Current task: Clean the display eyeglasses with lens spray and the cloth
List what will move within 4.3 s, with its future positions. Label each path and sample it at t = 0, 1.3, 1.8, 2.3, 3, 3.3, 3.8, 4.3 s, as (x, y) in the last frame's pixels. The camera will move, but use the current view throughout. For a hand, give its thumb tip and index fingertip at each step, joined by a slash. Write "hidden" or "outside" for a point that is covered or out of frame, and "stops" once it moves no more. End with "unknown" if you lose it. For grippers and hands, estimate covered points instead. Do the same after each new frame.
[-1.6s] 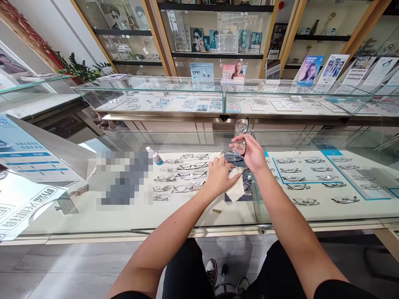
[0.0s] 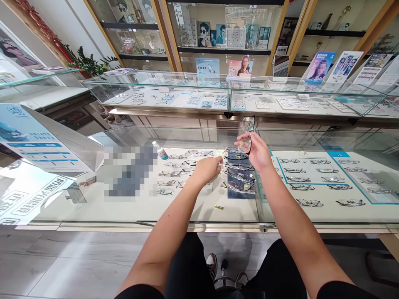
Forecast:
black half-rim eyeglasses: (246, 135) (238, 141) (232, 146) (226, 151) (226, 152) (225, 152) stops
cream cleaning cloth: (223, 159) (214, 158) (215, 152) (216, 154) (217, 150) (216, 151) (215, 153) (212, 158)
left hand: (219, 167)/(221, 166) (208, 139)/(209, 144) (208, 137)/(209, 140) (217, 142)/(217, 145) (225, 150)/(221, 149) (226, 150)/(221, 149) (227, 150)/(220, 153) (224, 151)/(221, 153)
right hand: (250, 133)/(244, 138) (243, 140)/(238, 145) (236, 146)/(231, 152) (227, 153)/(223, 160) (226, 153)/(223, 160) (226, 153)/(223, 161) (223, 157)/(222, 165) (226, 155)/(226, 157)

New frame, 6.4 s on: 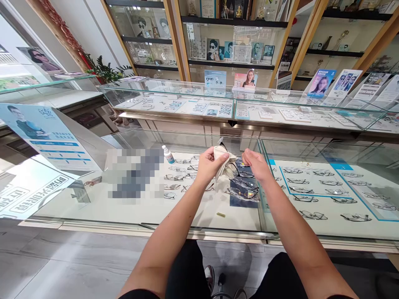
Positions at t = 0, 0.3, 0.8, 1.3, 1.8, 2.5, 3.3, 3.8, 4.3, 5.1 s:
black half-rim eyeglasses: (230, 161) (230, 159) (232, 160) (234, 161) (233, 166) (234, 162) (233, 163) (232, 162) (238, 162) (267, 116)
cream cleaning cloth: (221, 158) (222, 158) (224, 163) (225, 161) (223, 165) (226, 161) (224, 162) (225, 163) (227, 160) (263, 148)
left hand: (231, 154)/(225, 155) (232, 156)/(226, 156) (233, 159)/(227, 158) (230, 161)/(229, 157) (226, 152)/(226, 160) (235, 158)/(230, 156) (232, 155)/(229, 155) (234, 156)/(228, 157) (222, 148)/(227, 150) (273, 130)/(262, 140)
right hand: (246, 149)/(248, 164) (231, 161)/(231, 164) (229, 167)/(229, 171) (234, 163)/(234, 168) (230, 166)/(230, 171) (233, 162)/(233, 168) (234, 162)/(233, 167) (231, 164)/(231, 170) (238, 158)/(236, 164) (272, 118)/(265, 127)

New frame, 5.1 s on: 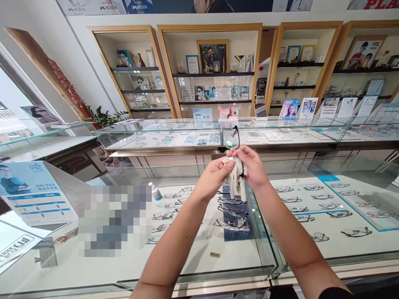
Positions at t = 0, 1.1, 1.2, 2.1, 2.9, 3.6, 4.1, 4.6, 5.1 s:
black half-rim eyeglasses: (234, 149) (232, 153) (233, 152) (236, 153) (236, 154) (235, 154) (248, 146) (239, 147) (222, 156)
cream cleaning cloth: (235, 176) (231, 180) (232, 179) (231, 183) (231, 177) (231, 179) (224, 170) (189, 159) (203, 170)
left hand: (238, 161)/(236, 169) (231, 162)/(236, 162) (232, 161)/(239, 163) (235, 162)/(239, 162) (240, 177)/(240, 171) (233, 162)/(236, 163) (211, 149)/(219, 156) (210, 152)/(198, 164) (226, 170)/(214, 141)
right hand: (236, 151)/(235, 158) (234, 157)/(230, 163) (236, 154)/(232, 162) (236, 158)/(233, 165) (239, 152)/(237, 160) (236, 158)/(233, 166) (251, 146)/(248, 151) (241, 150)/(239, 156) (230, 161)/(231, 172)

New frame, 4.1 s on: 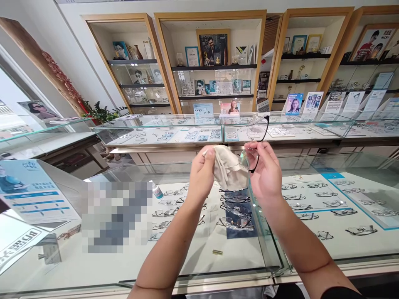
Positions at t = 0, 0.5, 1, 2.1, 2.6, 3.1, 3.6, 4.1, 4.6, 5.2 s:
black half-rim eyeglasses: (254, 143) (245, 144) (226, 154) (220, 142) (222, 143) (225, 141) stops
cream cleaning cloth: (228, 169) (190, 157) (206, 169) (189, 161) (192, 160) (195, 159) (195, 158) (195, 158) (198, 161) (197, 162)
left hand: (215, 146)/(222, 153) (213, 149)/(200, 163) (230, 168)/(217, 137) (214, 150)/(189, 132) (218, 149)/(195, 134) (217, 149)/(198, 135) (216, 149)/(201, 134) (216, 148)/(200, 134) (220, 149)/(200, 136) (220, 150)/(200, 136)
right hand: (258, 143)/(255, 149) (247, 147)/(244, 154) (235, 160)/(237, 171) (243, 157)/(245, 136) (239, 154)/(247, 133) (243, 151)/(252, 130) (246, 150)/(252, 129) (246, 151)/(252, 129) (245, 150)/(250, 128) (242, 151)/(247, 131)

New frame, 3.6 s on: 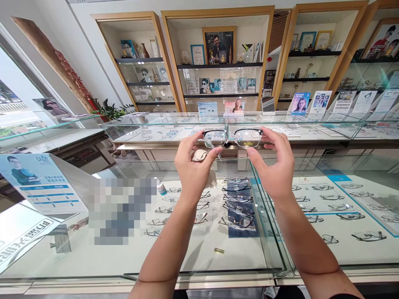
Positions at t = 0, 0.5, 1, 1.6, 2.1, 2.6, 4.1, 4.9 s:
right hand: (251, 149)/(259, 128) (251, 150)/(258, 128) (250, 149)/(255, 127) (247, 150)/(253, 129) (246, 151)/(250, 132) (244, 151)/(247, 135) (248, 150)/(257, 126) (247, 150)/(255, 128)

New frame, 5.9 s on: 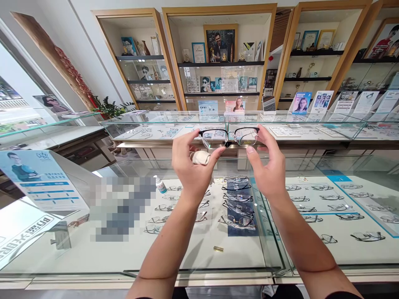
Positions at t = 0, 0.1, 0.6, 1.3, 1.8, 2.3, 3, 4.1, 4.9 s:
black half-rim eyeglasses: (230, 137) (230, 137) (230, 139) (235, 141) (238, 141) (239, 147) (236, 149) (237, 147) (214, 242)
cream cleaning cloth: (201, 158) (201, 158) (199, 157) (204, 158) (207, 158) (214, 162) (213, 164) (212, 174) outside
left hand: (225, 147)/(200, 131) (224, 147)/(200, 131) (221, 147)/(196, 129) (227, 152)/(206, 130) (230, 152)/(211, 130) (237, 159)/(225, 135) (238, 164)/(225, 137) (232, 164)/(226, 162) (220, 253)/(220, 247)
right hand: (248, 149)/(257, 125) (249, 149)/(258, 124) (263, 148)/(262, 127) (272, 142)/(265, 141) (271, 141)/(266, 136) (250, 150)/(246, 154) (247, 153)/(247, 160) (249, 154)/(246, 157) (218, 266)/(208, 246)

